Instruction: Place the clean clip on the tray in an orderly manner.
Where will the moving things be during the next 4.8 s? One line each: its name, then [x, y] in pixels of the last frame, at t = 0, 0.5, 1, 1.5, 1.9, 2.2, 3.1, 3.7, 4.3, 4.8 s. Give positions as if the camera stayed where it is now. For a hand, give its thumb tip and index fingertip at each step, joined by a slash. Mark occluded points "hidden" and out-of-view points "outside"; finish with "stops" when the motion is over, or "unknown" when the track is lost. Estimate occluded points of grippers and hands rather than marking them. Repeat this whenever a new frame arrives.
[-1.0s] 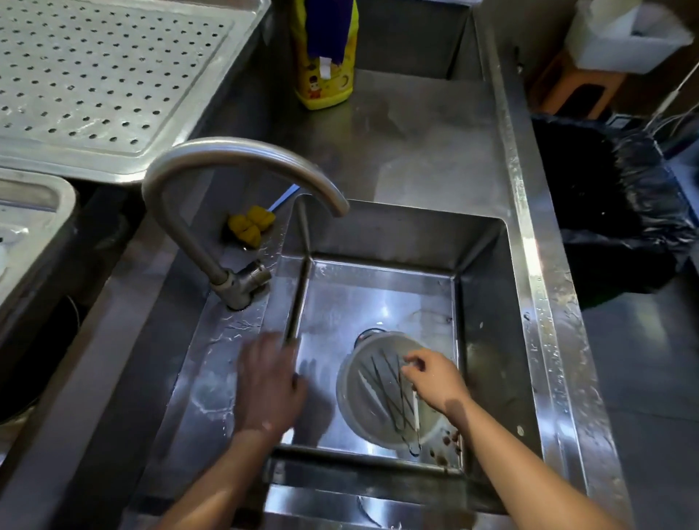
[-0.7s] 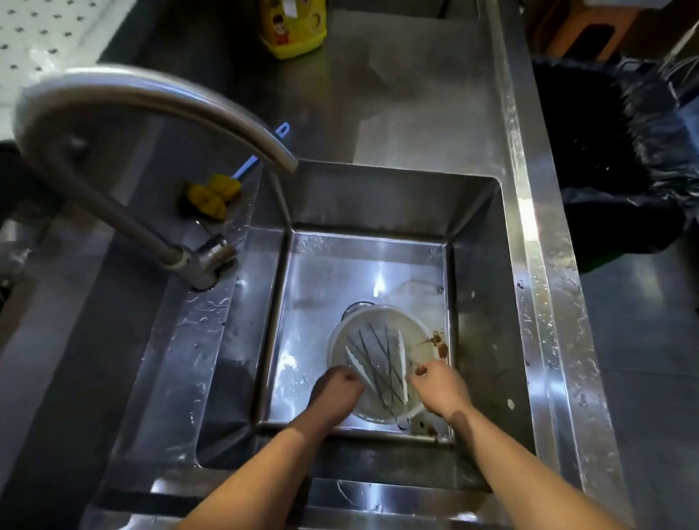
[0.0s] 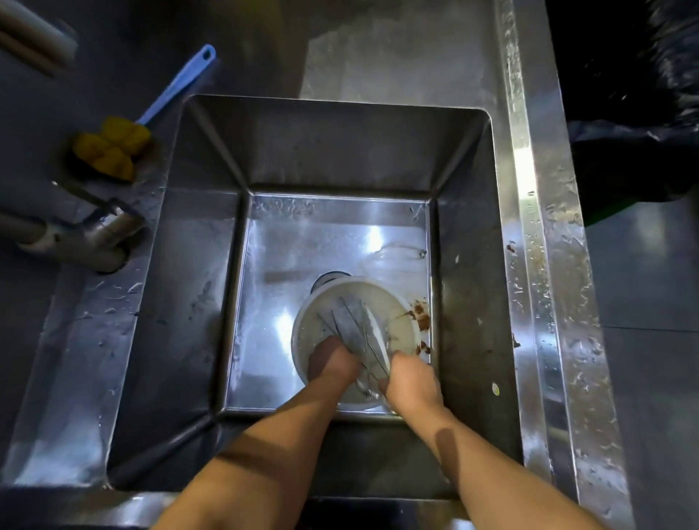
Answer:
white plastic tongs: [378, 341] [425, 346] [396, 298] [400, 283] [399, 278] [394, 295] [368, 293] [216, 247] hidden hidden
metal tongs: hidden [334, 335] [337, 335] [340, 335] [335, 341] [343, 340] [254, 312] outside hidden hidden
metal tongs: hidden [348, 333] [356, 339] [365, 346] [359, 353] [360, 352] [292, 327] [4, 356] hidden hidden
left hand: [358, 355]/[351, 360] [329, 337]/[336, 349] [383, 341]/[345, 344] [379, 340]/[366, 342] [368, 356]/[348, 348] [364, 383]/[344, 365] [276, 387]/[265, 332] [14, 495]/outside unknown
right hand: [396, 375]/[394, 367] [455, 346]/[459, 343] [426, 308]/[426, 300] [392, 305]/[409, 302] [391, 315]/[409, 303] [389, 331]/[406, 318] [362, 335]/[390, 329] [261, 384]/[340, 318] unknown

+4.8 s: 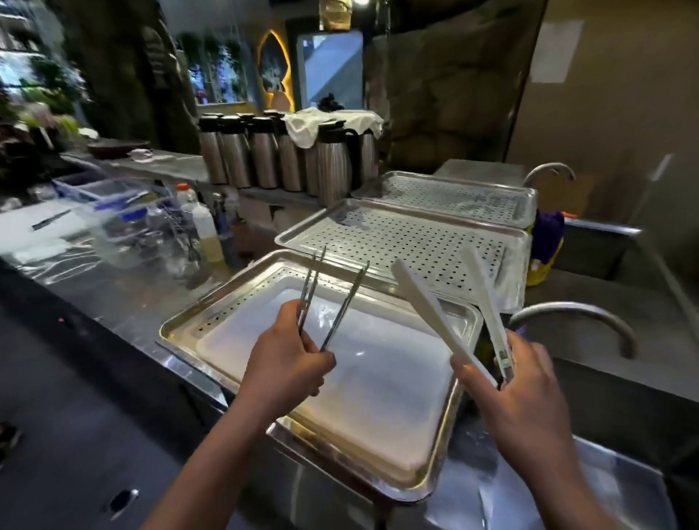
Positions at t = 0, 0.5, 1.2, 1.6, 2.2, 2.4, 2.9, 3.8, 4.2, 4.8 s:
white plastic tongs: [461, 317] [378, 314] [328, 326] [305, 325] [305, 325] [305, 325] [305, 325] [305, 325] [305, 325] [343, 336]
metal tongs: [307, 297] [284, 288] [278, 283] [267, 293] [268, 303] [269, 305] [274, 309] [267, 315] [262, 318] [262, 318]
metal tongs: [336, 317] [306, 306] [288, 299] [275, 305] [286, 341] [288, 332] [307, 332] [302, 333] [292, 333] [292, 333]
left hand: [330, 358]/[315, 303] [292, 340]/[287, 289] [276, 325]/[283, 295] [281, 317]/[284, 313] [273, 321]/[271, 277] [275, 320]/[273, 274] [277, 319]/[275, 293] [271, 333]/[267, 320] [256, 331]/[262, 306] [240, 344]/[269, 302]
right hand: [452, 362]/[483, 333] [380, 363]/[421, 331] [326, 359]/[379, 352] [277, 311]/[285, 311] [293, 338]/[315, 333] [270, 335]/[310, 340] [296, 343]/[315, 356] [284, 340]/[323, 336] [286, 327]/[336, 323] [344, 370]/[398, 353]

